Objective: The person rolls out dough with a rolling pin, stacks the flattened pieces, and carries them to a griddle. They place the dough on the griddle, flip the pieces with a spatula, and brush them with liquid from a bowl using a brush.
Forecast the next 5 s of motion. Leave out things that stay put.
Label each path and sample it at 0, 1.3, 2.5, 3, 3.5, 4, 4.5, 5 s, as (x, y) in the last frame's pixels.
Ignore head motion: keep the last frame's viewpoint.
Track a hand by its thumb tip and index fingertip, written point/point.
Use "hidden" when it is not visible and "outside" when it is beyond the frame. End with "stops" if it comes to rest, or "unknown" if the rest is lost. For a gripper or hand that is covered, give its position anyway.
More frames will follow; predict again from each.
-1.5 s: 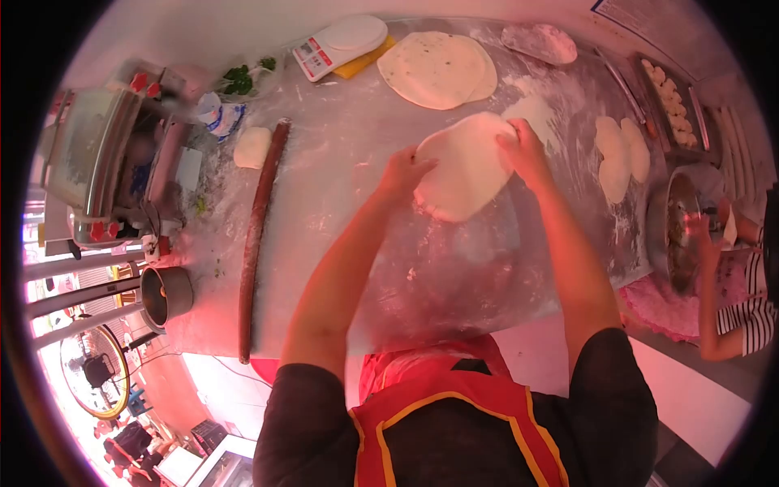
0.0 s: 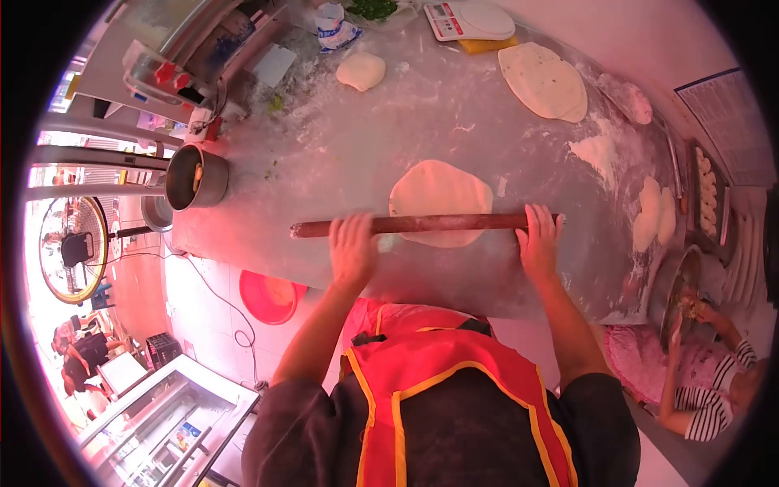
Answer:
long wooden rolling pin: (426, 223) (427, 197) (333, 161) (327, 155) (327, 155) (327, 155) (323, 156) (442, 238)
flat round dough sheet: (441, 202) (441, 179) (439, 176) (395, 211) (461, 92) (481, 136) (454, 220) (455, 219)
left hand: (374, 235)/(368, 214) (370, 179)/(348, 155) (302, 204)/(288, 190) (376, 208)/(391, 193) (433, 96)/(410, 82) (464, 161)/(456, 155) (326, 195)/(309, 183) (395, 262)/(396, 241)
right hand: (517, 235)/(528, 208) (504, 185)/(516, 157) (465, 147)/(474, 135) (390, 255)/(379, 239) (499, 117)/(496, 117) (517, 161)/(527, 157) (471, 220)/(486, 189) (512, 237)/(525, 207)

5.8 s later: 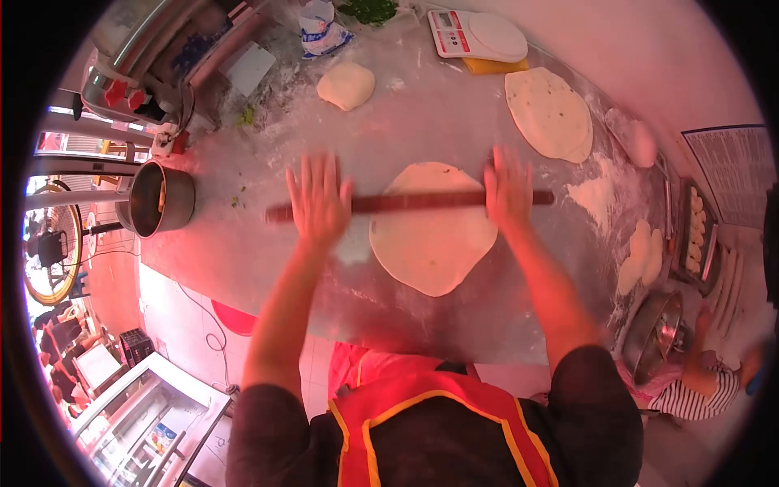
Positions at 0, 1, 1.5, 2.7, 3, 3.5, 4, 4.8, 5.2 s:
long wooden rolling pin: (414, 201) (404, 287) (352, 247) (375, 278) (331, 219) (303, 192) stops
flat round dough sheet: (432, 226) (431, 241) (424, 235) (432, 237) (431, 229) (373, 214) (515, 70) (555, 116) (555, 116)
herb-speckled dough piece: (346, 85) (346, 85) (346, 85) (346, 85) (346, 85) (346, 85) (346, 85) (349, 79) (492, 206)
left hand: (347, 182)/(330, 152) (344, 347)/(333, 328) (304, 310)/(291, 296) (339, 281)/(346, 254) (285, 291)/(274, 286) (360, 227)/(369, 209) (546, 95)/(538, 73) (347, 79)/(332, 72) (477, 185)/(469, 160)
right hand: (487, 172)/(498, 146) (463, 268)/(467, 238) (377, 212)/(368, 180) (432, 355)/(440, 336) (484, 243)/(511, 230) (376, 284)/(375, 273) (583, 234)/(599, 221) (513, 224)/(531, 200) (515, 220)/(527, 205)

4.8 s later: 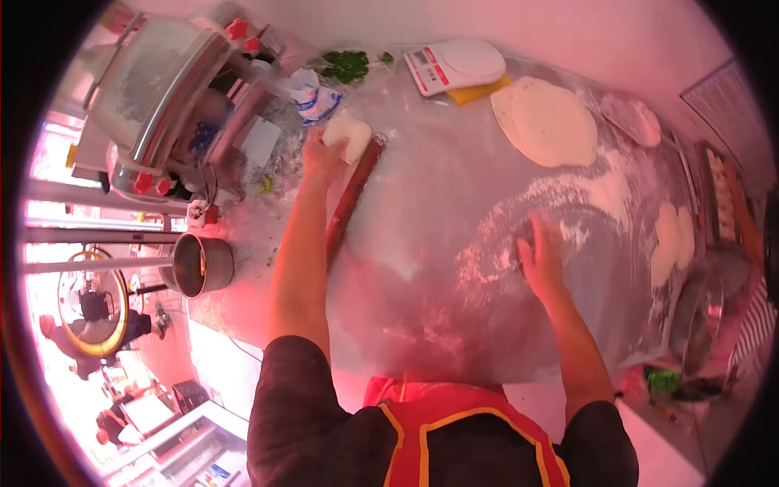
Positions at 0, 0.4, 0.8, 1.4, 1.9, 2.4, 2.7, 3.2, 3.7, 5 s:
long wooden rolling pin: (332, 239) (332, 239) (332, 239) (323, 254) (324, 251) (323, 254) (324, 256) (326, 258) (449, 326) (442, 265)
herb-speckled dough piece: (347, 138) (500, 229) (488, 265) (489, 278) (471, 262) (474, 266) (474, 266) (470, 270) (463, 302) (458, 258)
left hand: (345, 138)/(330, 134) (481, 213)/(469, 191) (485, 262)/(474, 242) (329, 287)/(309, 274) (322, 286)/(307, 277) (323, 287)/(307, 276) (323, 287)/(308, 276) (325, 289)/(312, 278) (421, 347)/(419, 330) (387, 261)/(365, 233)
right hand: (523, 243)/(536, 215) (524, 238)/(535, 220) (503, 267)/(516, 249) (483, 282)/(491, 253) (475, 258)/(478, 241) (593, 203)/(592, 198) (522, 247)/(519, 230) (467, 297)/(477, 262) (526, 323)/(523, 299) (515, 247)/(524, 217)

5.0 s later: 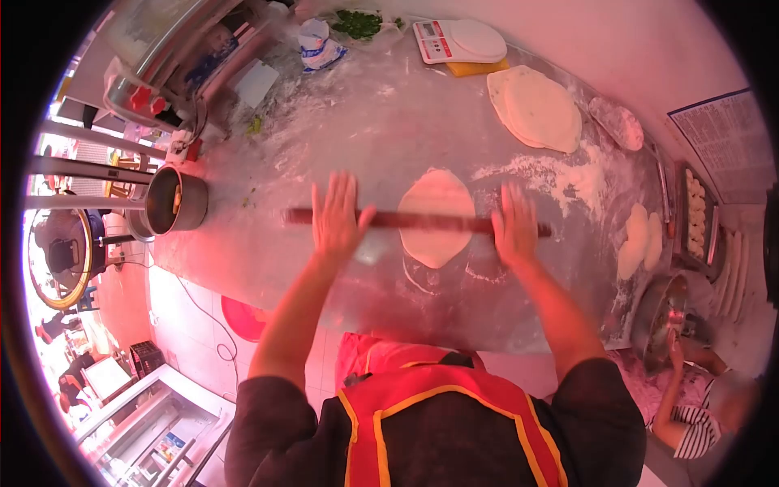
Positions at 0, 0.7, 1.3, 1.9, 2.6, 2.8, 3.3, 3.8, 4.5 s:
long wooden rolling pin: (420, 222) (399, 288) (417, 199) (412, 207) (412, 268) (416, 295) (405, 302) (409, 271) (412, 260)
herb-speckled dough piece: (437, 217) (408, 244) (426, 229) (424, 221) (425, 235) (426, 241) (386, 272) (416, 255) (418, 237)
left hand: (369, 207)/(351, 177) (350, 305)/(352, 287) (363, 159)/(347, 134) (362, 183)/(344, 154) (354, 260)/(331, 233) (359, 309)/(342, 285) (350, 326)/(344, 312) (353, 275)/(336, 250) (347, 252)/(330, 224)
right hand: (494, 211)/(506, 184) (415, 230)/(425, 219) (493, 156)/(505, 132) (487, 176)/(496, 150) (485, 246)/(493, 220) (489, 286)/(499, 259) (360, 237)/(365, 227) (479, 261)/(491, 236) (482, 252)/(490, 223)

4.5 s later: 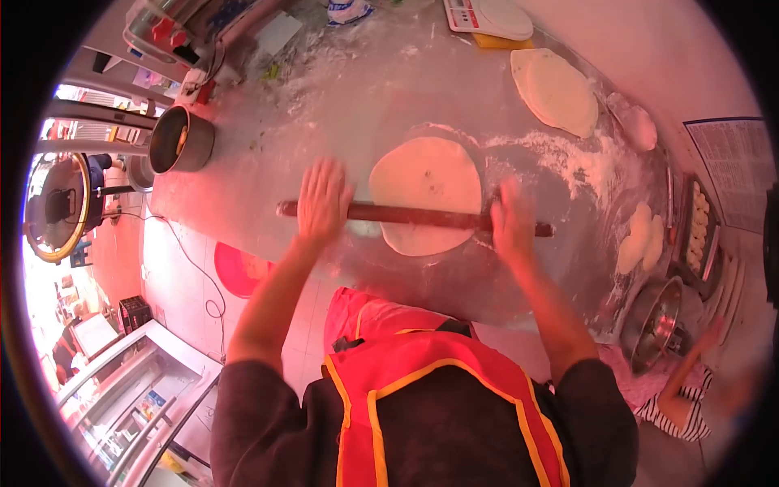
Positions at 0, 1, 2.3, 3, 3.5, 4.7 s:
long wooden rolling pin: (417, 217) (405, 265) (434, 209) (417, 252) (351, 182) (291, 128)
herb-speckled dough piece: (426, 195) (362, 192) (453, 193) (449, 200) (445, 191) (463, 122)
left hand: (352, 202)/(338, 172) (344, 286)/(340, 269) (381, 170)/(375, 140) (351, 303)/(341, 289) (311, 264)/(294, 264) (491, 134)/(490, 109)
right hand: (489, 218)/(501, 190) (336, 157)/(338, 152) (521, 214)/(535, 194) (472, 234)/(477, 201) (438, 136)/(453, 114) (498, 192)/(481, 182)

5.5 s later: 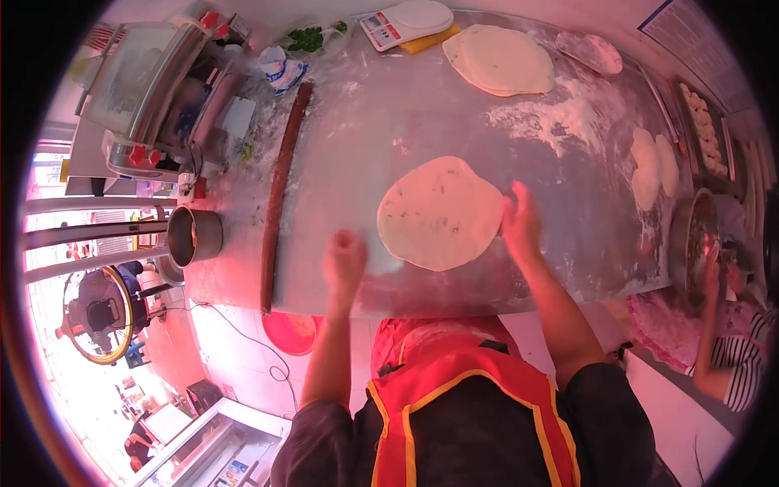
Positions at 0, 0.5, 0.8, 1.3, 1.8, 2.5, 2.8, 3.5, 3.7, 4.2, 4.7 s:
long wooden rolling pin: (275, 197) (328, 206) (435, 241) (427, 160) (428, 246) (485, 216) (503, 195) (384, 223) (425, 239) (453, 246) (317, 192)
herb-speckled dough piece: (441, 213) (441, 213) (439, 214) (437, 192) (435, 204) (439, 203) (444, 203) (434, 196) (434, 197) (444, 201) (439, 201)
left hand: (356, 239)/(346, 238) (305, 271)/(291, 264) (374, 263)/(365, 240) (365, 132)/(345, 110) (363, 240)/(342, 216) (492, 174)/(484, 141) (482, 174)/(484, 137) (363, 323)/(347, 323) (392, 336)/(378, 332) (419, 336)/(406, 333) (351, 243)/(336, 232)
right hand: (498, 207)/(510, 186) (477, 216)/(488, 176) (524, 236)/(524, 208) (507, 130)/(516, 105) (509, 235)/(516, 207) (532, 288)/(544, 270) (547, 254)/(557, 240) (369, 173)/(357, 143) (435, 197)/(427, 165) (505, 195)/(507, 172) (470, 172)/(480, 172)

